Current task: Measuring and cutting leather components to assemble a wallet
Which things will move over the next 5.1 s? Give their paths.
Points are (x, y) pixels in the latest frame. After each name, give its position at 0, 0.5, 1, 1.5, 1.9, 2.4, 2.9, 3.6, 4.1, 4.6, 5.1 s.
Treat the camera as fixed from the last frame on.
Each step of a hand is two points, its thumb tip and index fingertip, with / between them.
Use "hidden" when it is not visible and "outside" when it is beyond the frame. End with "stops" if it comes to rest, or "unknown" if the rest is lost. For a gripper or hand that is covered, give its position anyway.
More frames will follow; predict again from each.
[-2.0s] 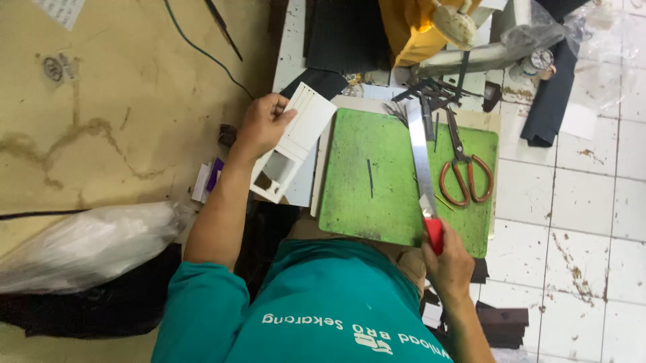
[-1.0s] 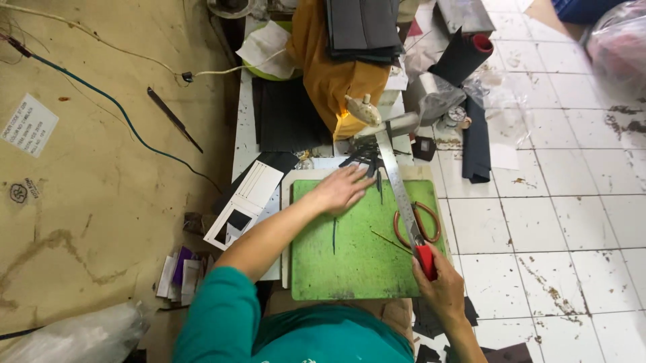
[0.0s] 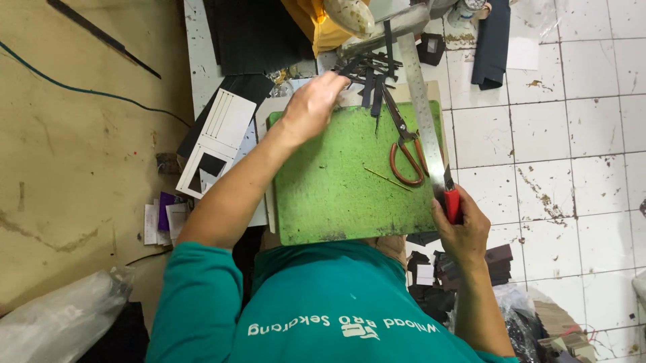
white card wallet template: (217, 144) (222, 144) (214, 158) (287, 240) (308, 214) (309, 212) (319, 205) (325, 210) (365, 211) (359, 208) (349, 206)
black leather wallet panel: (216, 113) (231, 108) (224, 133) (315, 218) (338, 210) (341, 210) (350, 202) (343, 184) (349, 199) stops
steel ruler: (424, 116) (350, 111) (341, 98) (376, 115) stops
red utility knife: (452, 202) (414, 156) (384, 134) (407, 130) stops
thin brass marking pen: (387, 178) (387, 178) (387, 178) (374, 172) (420, 169) (427, 155) hidden hidden hidden hidden hidden
left hand: (340, 99)/(346, 90) (245, 149)/(195, 109) (213, 147)/(190, 134) (278, 237)/(285, 216) (316, 207)/(317, 180) (321, 236)/(328, 184) (332, 224)/(331, 176) (339, 188)/(342, 167) (337, 189)/(343, 182) (319, 227)/(316, 193) (312, 221)/(309, 191)
right hand: (436, 204)/(451, 187) (409, 171)/(408, 149) (379, 143)/(397, 131) (382, 182)/(380, 177) (411, 194)/(406, 183) (402, 174)/(405, 166) (394, 196)/(398, 184) (376, 211)/(378, 207) (418, 211)/(419, 202) (405, 212)/(416, 194) (395, 212)/(402, 194)

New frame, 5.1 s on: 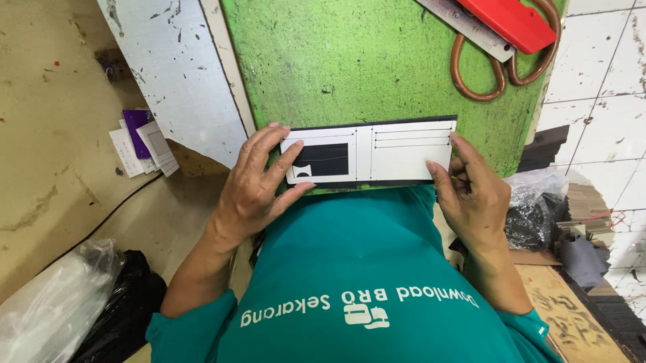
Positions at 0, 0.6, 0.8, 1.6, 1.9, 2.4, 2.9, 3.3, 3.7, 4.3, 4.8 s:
left hand: (311, 181)/(303, 144) (311, 176)/(302, 140) (313, 176)/(303, 139) (313, 179)/(307, 153) (307, 178)/(302, 155) (306, 179)/(301, 155) (317, 178)/(314, 153) stops

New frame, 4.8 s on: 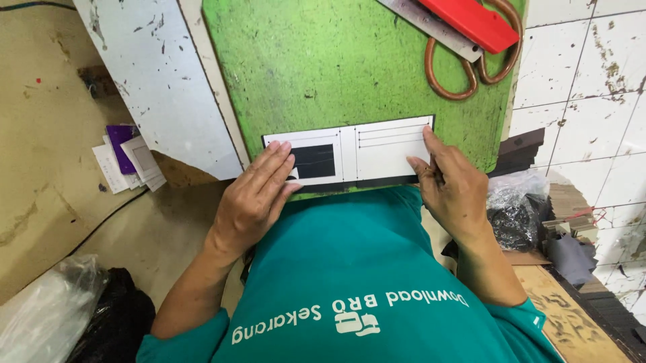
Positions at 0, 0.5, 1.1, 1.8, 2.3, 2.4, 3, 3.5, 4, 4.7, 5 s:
thin brass marking pen: hidden hidden hidden hidden hidden hidden hidden hidden hidden (329, 204) (358, 205)
left hand: (300, 183)/(298, 159) (302, 182)/(300, 157) (299, 182)/(297, 158) (284, 173)/(317, 155) (315, 179)/(358, 164) (316, 177)/(359, 165) (309, 181)/(361, 167) (319, 184)/(361, 166) (317, 187)/(354, 169) (323, 180)/(351, 170) (319, 172)/(366, 164)
right hand: (412, 158)/(424, 131) (414, 158)/(425, 131) (413, 158)/(424, 132) (406, 161)/(420, 134) (405, 160)/(418, 135) (405, 160)/(418, 135) (436, 199)/(412, 184) (309, 217)/(301, 213) (302, 207)/(299, 208) (339, 209)/(332, 204) (368, 207)/(360, 201)

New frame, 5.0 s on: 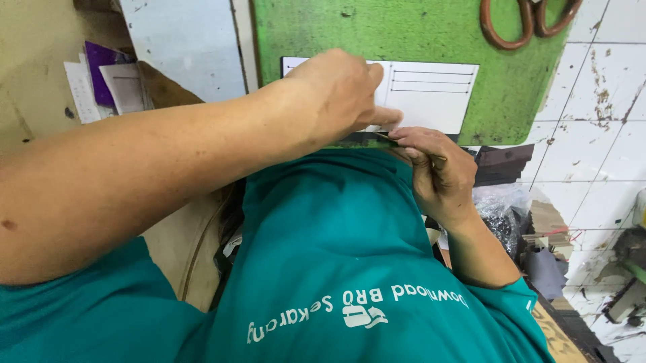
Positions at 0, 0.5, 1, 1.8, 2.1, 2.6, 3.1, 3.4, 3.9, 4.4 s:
thin brass marking pen: (400, 144) (415, 144) (483, 146) (489, 148) (487, 147) (492, 146) (513, 142) (539, 108) (522, 90) (494, 139)
left hand: (348, 114)/(400, 114) (354, 109)/(413, 111) (360, 103)/(418, 112) (366, 118)/(401, 112) (372, 117)/(401, 112) (385, 121)/(425, 124) (389, 112)/(444, 120) (393, 106)/(445, 122) (396, 107)/(448, 120) (394, 103)/(452, 123)
right hand: (412, 147)/(402, 140) (425, 147)/(415, 143) (490, 148)/(482, 145) (493, 149)/(482, 144) (493, 145)/(481, 145) (496, 143)/(486, 143) (513, 142)/(506, 135) (541, 107)/(526, 100) (520, 92)/(517, 84) (500, 151)/(493, 142)

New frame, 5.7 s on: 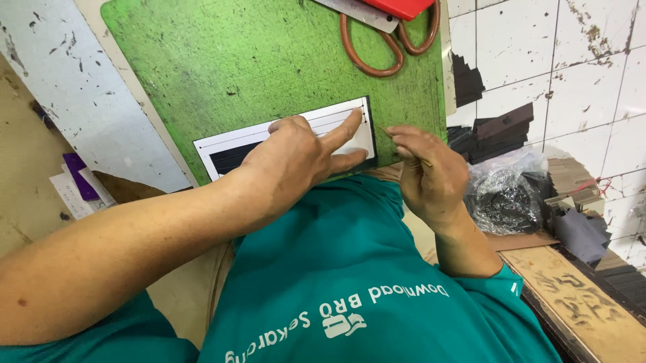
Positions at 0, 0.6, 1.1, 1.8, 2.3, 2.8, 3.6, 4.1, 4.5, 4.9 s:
white card wallet template: (287, 148) (287, 150) (299, 147) (311, 150) (304, 147) (304, 142) (311, 139) (309, 143) (302, 147) (289, 149)
thin brass marking pen: (409, 149) hidden hidden (399, 137) (337, 146) hidden hidden (185, 168) (173, 147) (113, 65)
left hand: (307, 155)/(365, 154) (307, 157)/(366, 155) (281, 176)/(294, 151) (269, 180)/(284, 147) (273, 178)/(285, 146) (287, 175)/(283, 143) (291, 170)/(288, 140) (289, 180)/(291, 155) (285, 183)/(283, 157) (269, 180)/(260, 152)
right hand: (407, 145)/(398, 142) (398, 128)/(381, 114) (401, 151)/(364, 112) (401, 155)/(359, 108) (299, 150)/(309, 136) (180, 231)/(187, 218) (165, 215)/(178, 209) (141, 182)/(162, 175) (130, 157)/(143, 154) (92, 128)/(97, 121)

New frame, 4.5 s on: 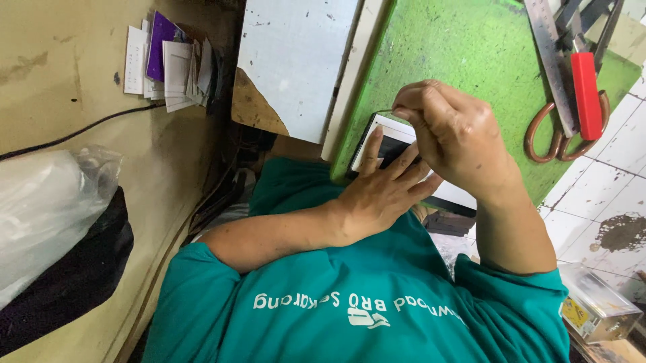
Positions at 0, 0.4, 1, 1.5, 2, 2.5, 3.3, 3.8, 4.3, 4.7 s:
white card wallet template: (429, 166) (431, 164) (433, 149) (451, 125) outside stops
black leather wallet panel: (426, 170) (426, 170) (426, 170) (426, 170) (426, 170) (430, 183) (383, 123) (378, 126) (378, 120) (377, 117)
steel ruler: (549, 58) (549, 58) (549, 58) (549, 58) outside outside (500, 111) (441, 95) (432, 95) (433, 100)
red utility knife: (585, 92) (585, 92) (585, 92) (581, 76) (571, 68) (565, 68) (482, 214) (412, 217) (396, 217) (400, 219)
thin brass marking pen: (389, 111) (456, 27) outside outside outside outside hidden hidden hidden hidden
left hand: (409, 190)/(441, 172) (420, 184)/(443, 160) (413, 176)/(454, 126) (417, 123)/(428, 113) (300, 22)/outside (443, 183)/(447, 156) (412, 103)/(411, 83) (435, 136)/(460, 99) (435, 134)/(456, 99) (436, 144)/(455, 95)
right hand: (401, 108)/(406, 111) (475, 85)/(452, 74) outside (578, 101)/(628, 79) (574, 108)/(609, 90) (570, 107)/(604, 93) (457, 228)/(488, 198) (412, 224)/(442, 196) (411, 225)/(430, 197) (412, 224)/(435, 197)

